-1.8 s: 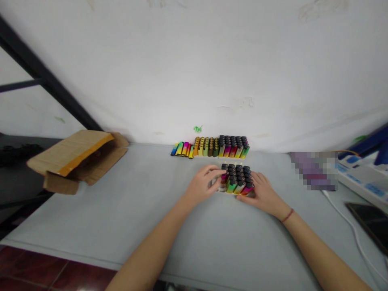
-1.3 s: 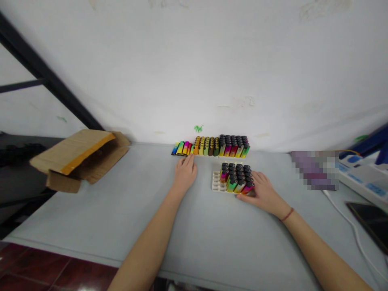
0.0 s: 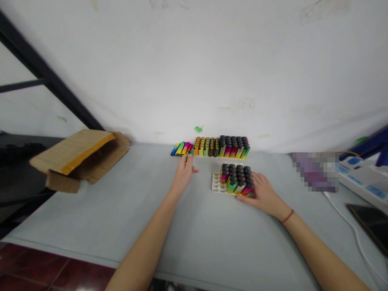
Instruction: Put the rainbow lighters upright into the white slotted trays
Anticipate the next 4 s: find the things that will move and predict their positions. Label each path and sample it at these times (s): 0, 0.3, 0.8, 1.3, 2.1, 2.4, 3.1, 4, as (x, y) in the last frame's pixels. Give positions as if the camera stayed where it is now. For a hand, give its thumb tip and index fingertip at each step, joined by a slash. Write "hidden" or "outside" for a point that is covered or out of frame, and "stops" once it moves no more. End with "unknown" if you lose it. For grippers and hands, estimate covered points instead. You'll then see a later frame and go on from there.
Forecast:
green-yellow rainbow lighter: (190, 154) (192, 164) (195, 166) (191, 167) (199, 169) (217, 175) (223, 181) (223, 181)
blue-yellow rainbow lighter: (174, 150) (174, 150) (174, 150) (174, 150) (174, 150) (174, 150) (174, 150) (170, 157)
left hand: (194, 155)/(194, 159) (191, 154)/(195, 159) (192, 156)/(197, 165) (189, 160)/(192, 170) (195, 159)/(201, 165) (220, 175)/(220, 173) (225, 184)/(226, 180) (170, 163)/(168, 160)

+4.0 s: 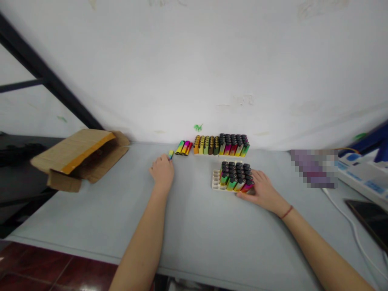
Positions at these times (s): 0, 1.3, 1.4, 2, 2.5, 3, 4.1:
blue-yellow rainbow lighter: (170, 155) (187, 159) (184, 161) (182, 161) (183, 162) (190, 161) (223, 182)
left hand: (170, 161)/(169, 159) (182, 146)/(189, 153) (179, 146)/(188, 160) (179, 156)/(183, 163) (179, 157)/(184, 164) (186, 153)/(192, 160) (223, 181)/(223, 176)

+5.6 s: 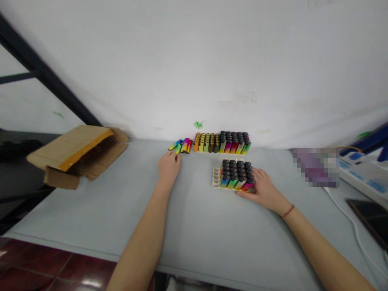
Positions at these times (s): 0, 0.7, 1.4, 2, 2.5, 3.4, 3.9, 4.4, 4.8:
green-yellow rainbow lighter: (178, 150) (186, 154) (192, 163) (192, 164) (196, 163) (214, 165) (216, 166) stops
left hand: (180, 155)/(180, 157) (189, 156)/(189, 154) (188, 155)/(193, 164) (189, 155)/(193, 165) (194, 153)/(198, 161) (213, 162)/(214, 158) (215, 165)/(218, 159) (199, 158)/(203, 149) (177, 151)/(176, 147)

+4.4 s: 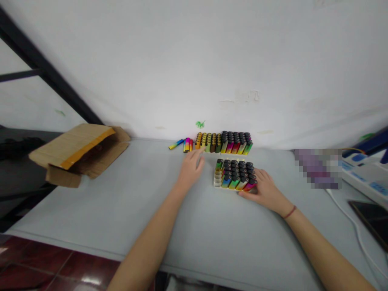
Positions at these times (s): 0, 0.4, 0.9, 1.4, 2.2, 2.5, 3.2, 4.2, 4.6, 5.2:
blue-yellow rainbow lighter: (176, 145) (178, 144) (175, 154) (184, 151) (200, 161) (198, 161) (206, 162) (216, 166) (217, 167) (219, 169)
left hand: (200, 158)/(204, 149) (178, 151)/(177, 147) (175, 155)/(171, 154) (188, 152)/(188, 151) (196, 152)/(200, 165) (194, 151)/(199, 164) (207, 152)/(209, 161) (217, 167)/(219, 164) (217, 168)/(217, 161) (217, 168)/(220, 165)

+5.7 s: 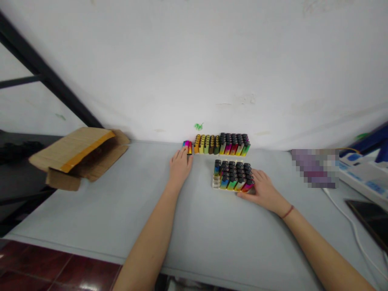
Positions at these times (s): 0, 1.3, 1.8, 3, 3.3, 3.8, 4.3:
magenta-yellow rainbow lighter: (187, 146) (185, 152) (195, 161) (196, 162) (203, 160) (211, 167) (216, 173)
left hand: (190, 157)/(189, 151) (188, 151)/(187, 151) (189, 147)/(199, 162) (193, 153)/(198, 164) (205, 154)/(207, 160) (214, 166)/(215, 164) (216, 172)/(216, 167)

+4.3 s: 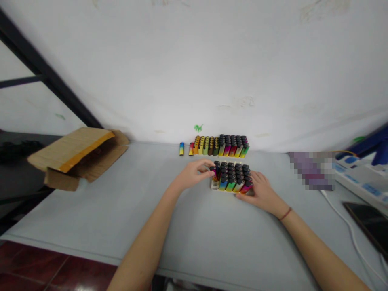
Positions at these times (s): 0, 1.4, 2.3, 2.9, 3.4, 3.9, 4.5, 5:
blue-yellow rainbow lighter: (182, 149) (182, 148) (185, 158) (192, 162) (193, 163) (190, 162) (200, 159) (210, 174)
left hand: (215, 173)/(215, 169) (186, 159)/(185, 152) (189, 160)/(188, 162) (189, 153)/(194, 164) (189, 155)/(194, 166) (186, 157)/(191, 164) (201, 154)/(202, 159) (213, 172)/(213, 171)

